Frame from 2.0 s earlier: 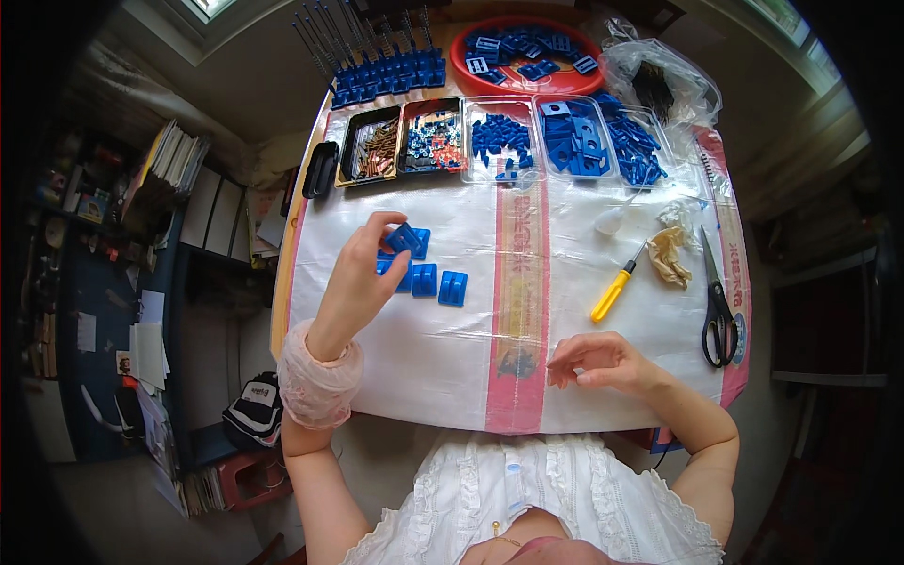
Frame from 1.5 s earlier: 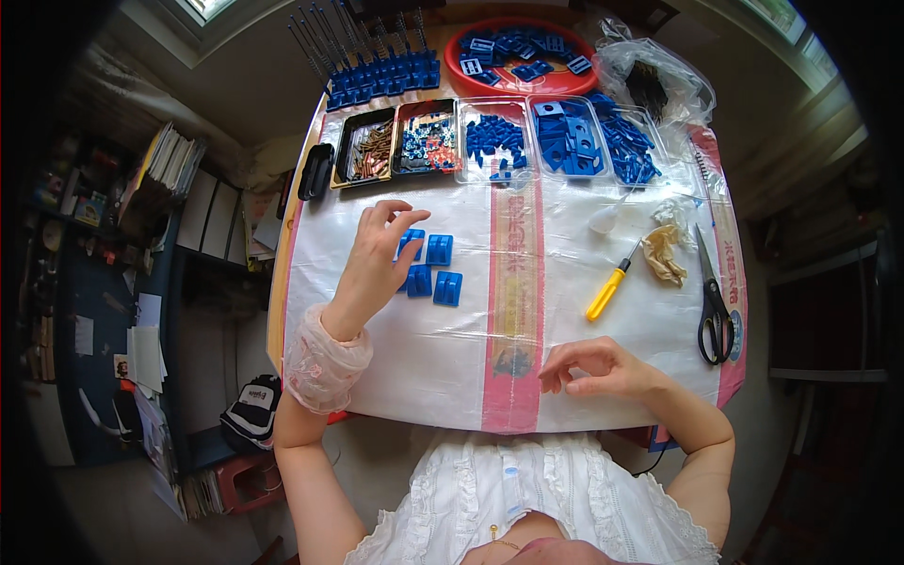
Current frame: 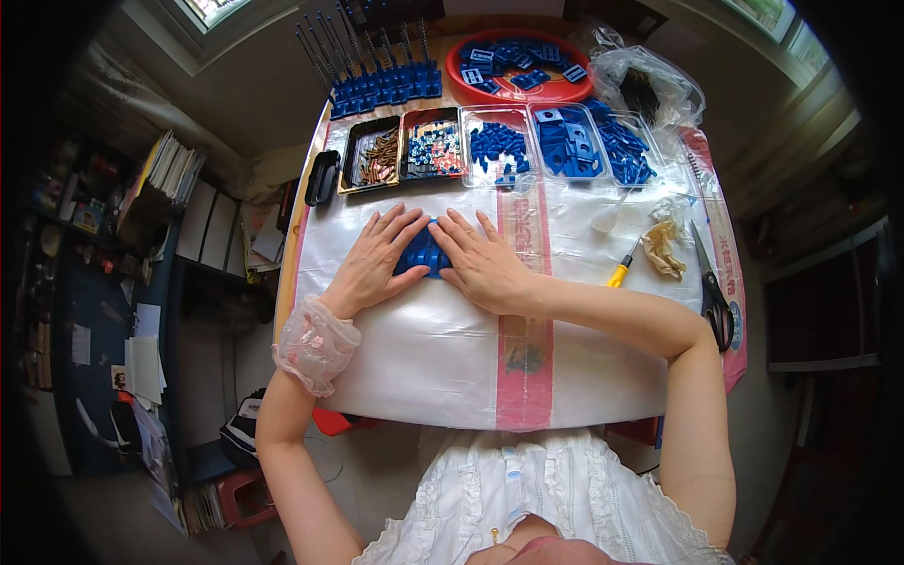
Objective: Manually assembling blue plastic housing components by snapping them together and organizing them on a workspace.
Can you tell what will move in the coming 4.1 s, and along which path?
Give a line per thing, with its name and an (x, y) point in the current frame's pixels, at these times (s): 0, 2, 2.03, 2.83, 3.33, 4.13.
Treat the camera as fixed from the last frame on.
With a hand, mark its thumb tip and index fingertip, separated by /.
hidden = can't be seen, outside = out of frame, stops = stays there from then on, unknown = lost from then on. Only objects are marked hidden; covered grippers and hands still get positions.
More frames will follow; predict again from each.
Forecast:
stack of blue square plates with holes: hidden hidden hidden (567, 132) (567, 121) (547, 325)
left hand: (425, 272)/(426, 216) (543, 149)/(542, 131) (542, 147)/(542, 130) (562, 148)/(584, 142) (573, 133)/(575, 134) (542, 337)/(550, 316)
right hand: (442, 275)/(436, 224) (573, 390)/(565, 382) (573, 390)/(565, 382) (575, 390)/(564, 381) (576, 390)/(564, 382) (570, 350)/(567, 315)

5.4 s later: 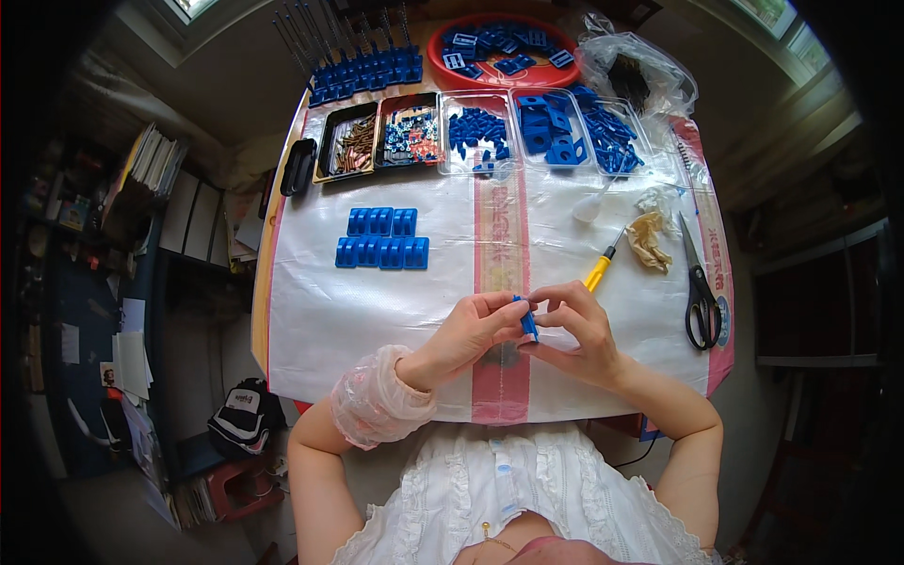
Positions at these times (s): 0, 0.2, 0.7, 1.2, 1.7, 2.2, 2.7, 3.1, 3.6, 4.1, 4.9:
stack of blue square plates with holes: (527, 321) (530, 327) (533, 325) (527, 333) (519, 299) (501, 277) (502, 280) (508, 288) (518, 311) (507, 300) (520, 316)
single blue square plate with hole: hidden hidden hidden hidden hidden hidden (573, 130) (670, 149) (530, 293) (568, 302) (551, 335)
left hand: (521, 301)/(537, 303) (527, 312)/(539, 316) (526, 312)/(542, 320) (530, 332)/(546, 306) (512, 308)/(531, 277) (500, 290)/(512, 256) (498, 282)/(514, 259) (498, 286)/(525, 270) (508, 306)/(538, 288) (515, 322)/(516, 255) (525, 336)/(513, 274)
right hand: (528, 341)/(540, 323) (528, 351)/(540, 331) (530, 348)/(547, 329) (528, 351)/(542, 333) (687, 181)/(687, 177) (567, 160)/(569, 143) (572, 135)/(573, 129) (675, 150)/(668, 142) (534, 278)/(528, 280) (566, 283)/(564, 280) (531, 330)/(519, 299)

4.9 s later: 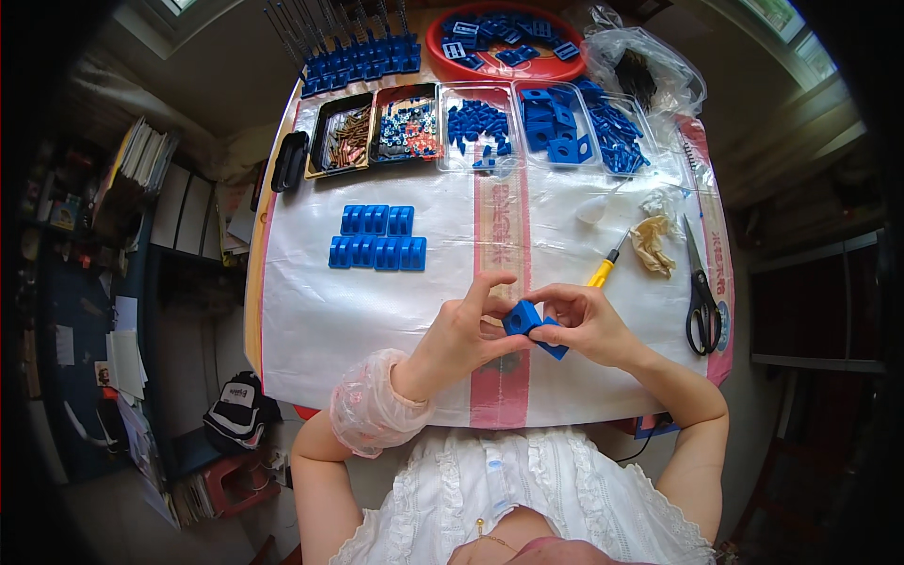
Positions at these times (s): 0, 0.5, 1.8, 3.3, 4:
single blue square plate with hole: (552, 340) (565, 341) (563, 344) (549, 345) (573, 328)
left hand: (525, 341)/(514, 278) (517, 321)/(525, 300) (507, 308)/(513, 293) (521, 347)/(527, 305) (516, 316)/(537, 297)
right hand: (532, 335)/(520, 302) (540, 326)/(532, 310) (541, 331)/(536, 310) (530, 339)/(526, 311) (549, 332)/(547, 292)

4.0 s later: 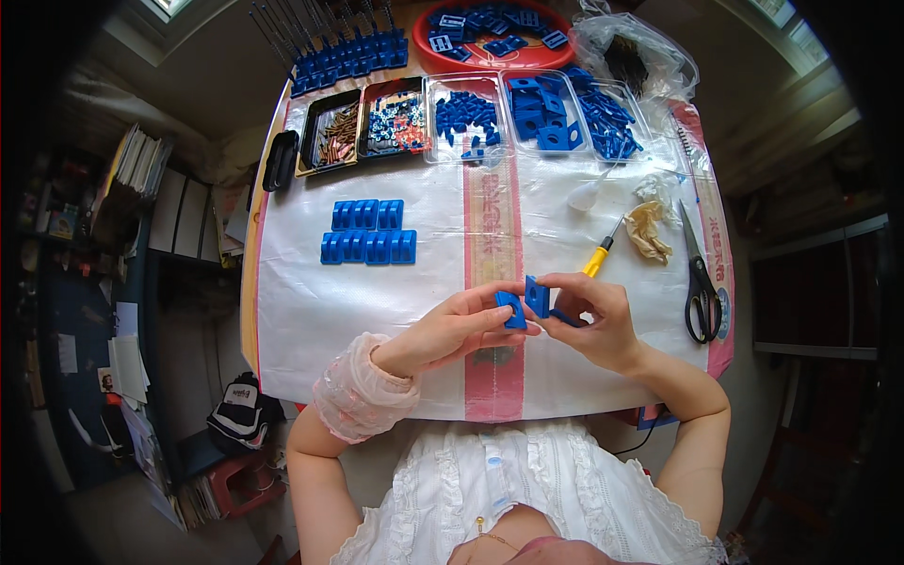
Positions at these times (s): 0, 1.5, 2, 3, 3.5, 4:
single blue square plate with hole: (566, 318) (576, 306) (569, 304) (551, 287) (534, 294) (532, 296)
left hand: (508, 306)/(530, 287) (510, 305)/(524, 276) (509, 301)/(517, 275) (509, 297)/(507, 277) (516, 306)/(516, 282) (518, 310)/(515, 280)
right hand: (543, 322)/(538, 281) (560, 280)/(546, 275) (552, 278)/(549, 282) (557, 282)/(563, 270) (538, 297)/(550, 287) (537, 297)/(545, 295)

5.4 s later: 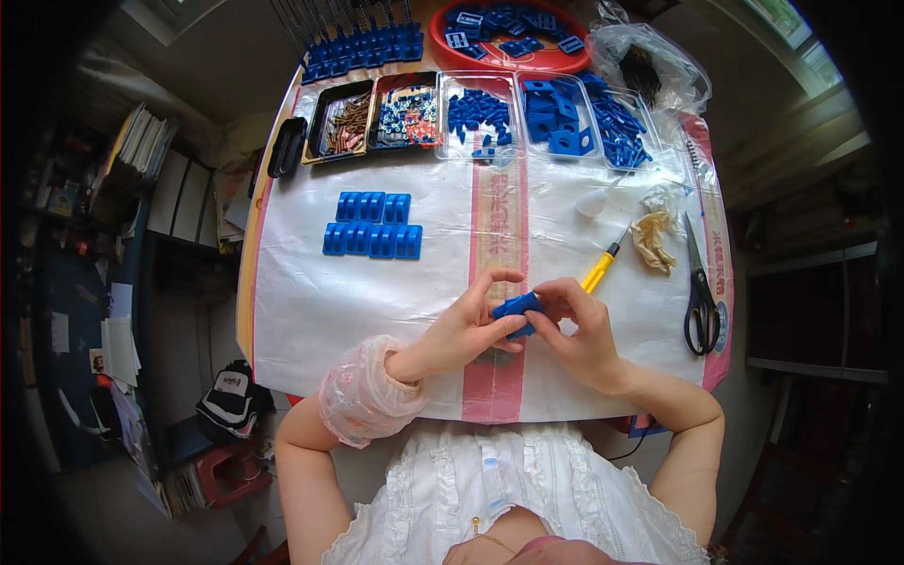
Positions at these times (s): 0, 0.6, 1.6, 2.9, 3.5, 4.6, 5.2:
stack of blue square plates with holes: (516, 315) (517, 326) (524, 348) (475, 224) (474, 211) stops
yellow utility knife: (599, 270) (599, 270) (599, 270) (599, 270) hidden (686, 298) (697, 298)
left hand: (523, 320)/(520, 276) (525, 329)/(523, 277) (531, 362)/(541, 310) (507, 431)/(509, 427) (506, 434)/(517, 427) (504, 421)/(524, 410) (533, 344)/(538, 332)
right hand: (532, 315)/(538, 295) (524, 347)/(509, 305) (520, 368)/(511, 322) (479, 240)/(459, 187) (552, 278)/(571, 264) (683, 289)/(681, 268) (637, 244)/(634, 225)

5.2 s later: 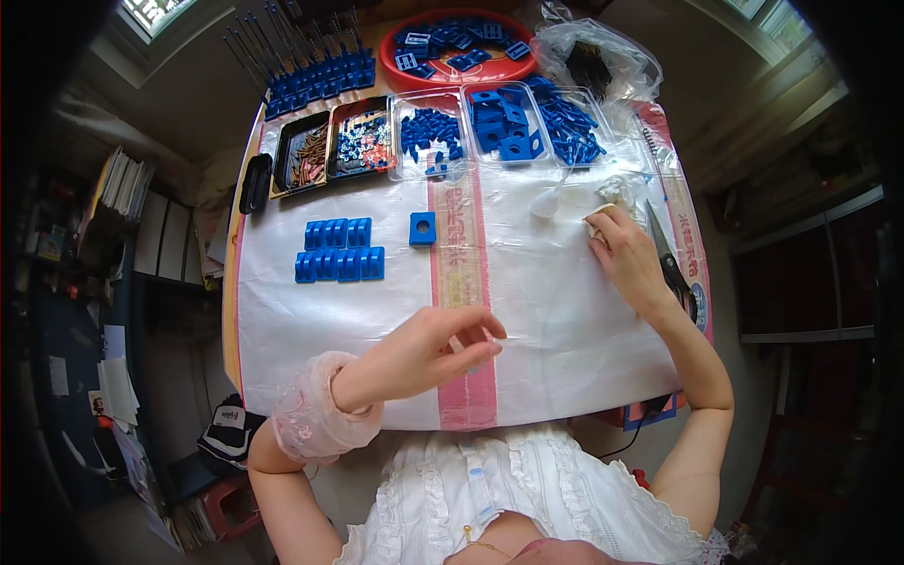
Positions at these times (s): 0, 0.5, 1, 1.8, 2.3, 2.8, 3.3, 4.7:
crumpled beige rag: (600, 222) (494, 351) (468, 248) (560, 188) (518, 174) (530, 304) (587, 215) (583, 237)
small translucent white bottle: (545, 205) (547, 201) (495, 183) (455, 254) (460, 275) (513, 230) (549, 212) (534, 216)
black oblong case: (256, 184) (256, 184) (256, 184) (256, 184) (256, 184) (256, 184) (256, 184) (249, 257)
left hand: (495, 348)/(501, 336) (560, 198)/(554, 178) (499, 163)/(498, 154) (452, 250)/(456, 241) (458, 270)/(461, 262) (516, 218)/(516, 211) (558, 198)/(554, 190) (243, 285)/(223, 237)
right hand: (597, 238)/(592, 219) (519, 368)/(502, 359) (481, 281)/(466, 264) (563, 220)/(548, 197) (516, 200)/(510, 183) (547, 321)/(529, 303) (599, 240)/(595, 218) (663, 208)/(655, 182)

